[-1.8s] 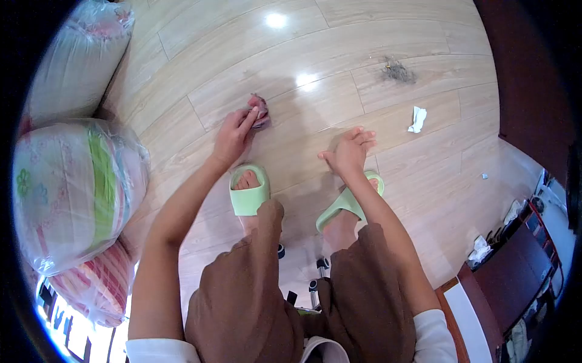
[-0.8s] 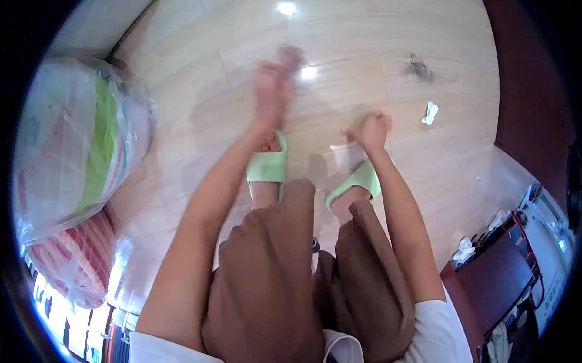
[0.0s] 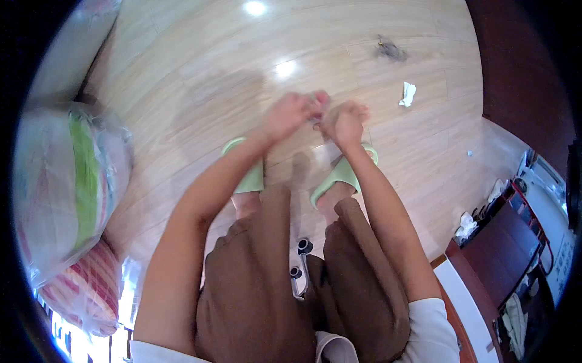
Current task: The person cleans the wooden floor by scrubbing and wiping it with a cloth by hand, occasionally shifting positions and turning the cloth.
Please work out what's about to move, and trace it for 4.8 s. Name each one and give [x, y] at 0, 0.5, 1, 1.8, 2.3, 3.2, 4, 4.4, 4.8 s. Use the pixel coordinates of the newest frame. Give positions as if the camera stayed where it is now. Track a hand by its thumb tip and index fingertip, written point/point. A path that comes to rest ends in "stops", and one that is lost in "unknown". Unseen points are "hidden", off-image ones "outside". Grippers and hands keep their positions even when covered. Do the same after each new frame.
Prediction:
red and gray cleaning cloth: [318, 104] [304, 114] [299, 112] [196, 23] [170, 10] [185, 12] [236, 10] outside outside
left hand: [305, 113]/[318, 105] [287, 131]/[309, 119] [294, 117]/[296, 112] [200, 27]/[199, 22] [173, 22]/[171, 6] [185, 24]/[188, 8] [227, 25]/[243, 9] outside outside

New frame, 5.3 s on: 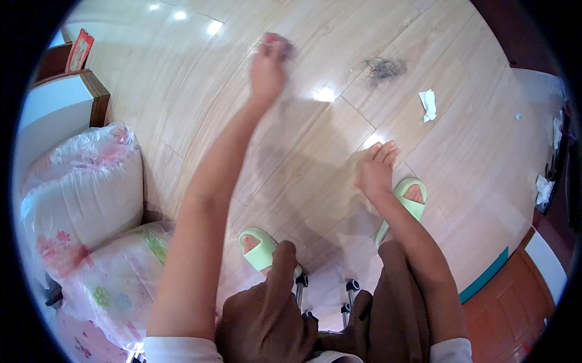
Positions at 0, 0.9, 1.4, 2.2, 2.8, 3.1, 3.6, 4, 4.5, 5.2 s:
red and gray cleaning cloth: [276, 46] [316, 30] [234, 61] [267, 76] [405, 65] [475, 129] [380, 88] [454, 144] [435, 141] [499, 163]
clump of dust and hair: [386, 68] [386, 68] [386, 68] [386, 68] [420, 70] [476, 148] stops
left hand: [276, 60]/[284, 43] [312, 42]/[321, 28] [236, 66]/[234, 51] [273, 84]/[262, 71] [405, 74]/[408, 61] [468, 135]/[475, 126] [382, 96]/[385, 83] [444, 154]/[451, 142] [435, 151]/[437, 142] [507, 163]/[502, 151]
right hand: [357, 182]/[381, 145] [361, 182]/[381, 146] [364, 171]/[380, 144] [375, 177]/[395, 149] [428, 196]/[456, 193] [427, 198]/[456, 193] [430, 197]/[455, 195] [429, 197]/[455, 194] [430, 195]/[456, 193] [437, 199]/[457, 195]

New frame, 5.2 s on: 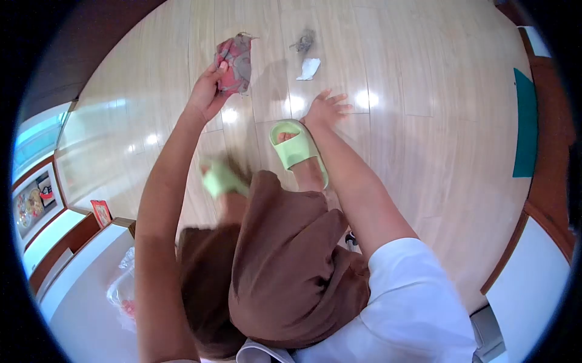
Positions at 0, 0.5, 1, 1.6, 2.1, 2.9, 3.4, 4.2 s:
red and gray cleaning cloth: [234, 64] [180, 92] [195, 70] [188, 71] [195, 51] [143, 103] [223, 18] [256, 9]
left hand: [225, 62]/[233, 54] [179, 93]/[180, 91] [196, 73]/[194, 67] [189, 80]/[186, 76] [198, 55]/[199, 48] [143, 101]/[143, 99] [224, 24]/[227, 17] [255, 16]/[262, 7]
right hand: [314, 115]/[333, 91] [306, 119]/[331, 90] [306, 119]/[330, 90] [307, 123]/[330, 91] [310, 125]/[332, 91] [346, 78]/[376, 65] [338, 74]/[375, 60] [336, 73]/[374, 56]

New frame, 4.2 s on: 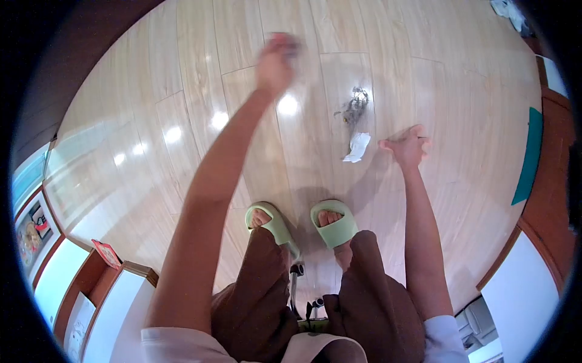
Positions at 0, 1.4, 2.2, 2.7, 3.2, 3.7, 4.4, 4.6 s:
red and gray cleaning cloth: [285, 47] [255, 81] [329, 152] [359, 187] [409, 215] [435, 233] [413, 269] [424, 227]
left hand: [283, 59]/[293, 45] [254, 96]/[253, 80] [312, 153]/[321, 142] [335, 194]/[343, 173] [365, 204]/[373, 186] [271, 145]/[266, 112] [285, 141]/[286, 97] [287, 141]/[288, 97]
right hand: [381, 145]/[422, 125] [382, 145]/[425, 128] [372, 151]/[380, 140] [351, 215]/[379, 180] [406, 223]/[412, 214] [429, 233]/[431, 235] [411, 267]/[412, 267] [418, 233]/[420, 231]

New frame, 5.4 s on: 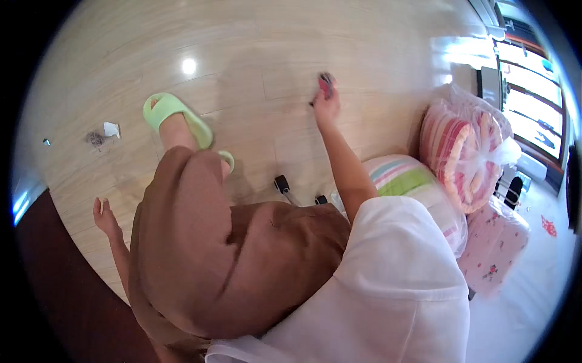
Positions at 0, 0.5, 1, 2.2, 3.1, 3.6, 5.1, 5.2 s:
red and gray cleaning cloth: [326, 86] [268, 83] [174, 73] [291, 52] [315, 52] [356, 74] outside outside
left hand: [105, 199]/[97, 198] [111, 197]/[106, 193] [96, 183]/[91, 177] [100, 124]/[99, 117] [106, 93]/[101, 83] [205, 10]/outside [212, 32]/[198, 10] [215, 34]/[199, 11]
right hand: [320, 91]/[328, 87] [262, 94]/[270, 79] [183, 84]/[181, 73] [286, 56]/[295, 45] [314, 57]/[317, 56] [348, 79]/[356, 77] outside outside

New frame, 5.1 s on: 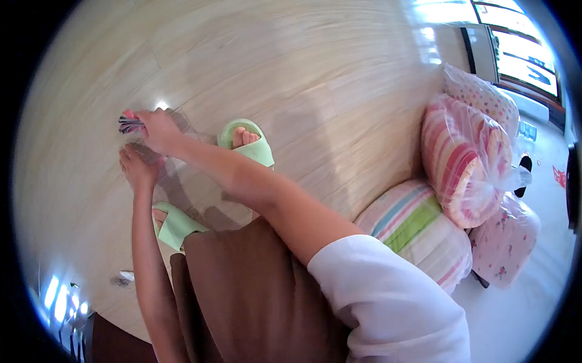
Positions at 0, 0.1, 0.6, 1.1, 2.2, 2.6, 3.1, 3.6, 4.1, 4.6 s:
red and gray cleaning cloth: [131, 123] [161, 87] [243, 41] [303, 58] [197, 77] [329, 39] [116, 102] [362, 57] outside [97, 164]
left hand: [158, 159]/[127, 142] [163, 160]/[129, 142] [170, 163]/[135, 140] [169, 162]/[134, 140] [167, 163]/[133, 139] [168, 163]/[135, 140] [170, 164]/[135, 141] [172, 162]/[133, 141] [171, 163]/[135, 139] [170, 158]/[142, 147]
right hand: [144, 130]/[136, 115] [177, 100]/[167, 84] [247, 59]/[248, 44] [302, 70]/[302, 53] [207, 87]/[199, 75] [324, 40]/[333, 32] [128, 105]/[121, 102] [356, 64]/[364, 56] outside [108, 161]/[99, 165]

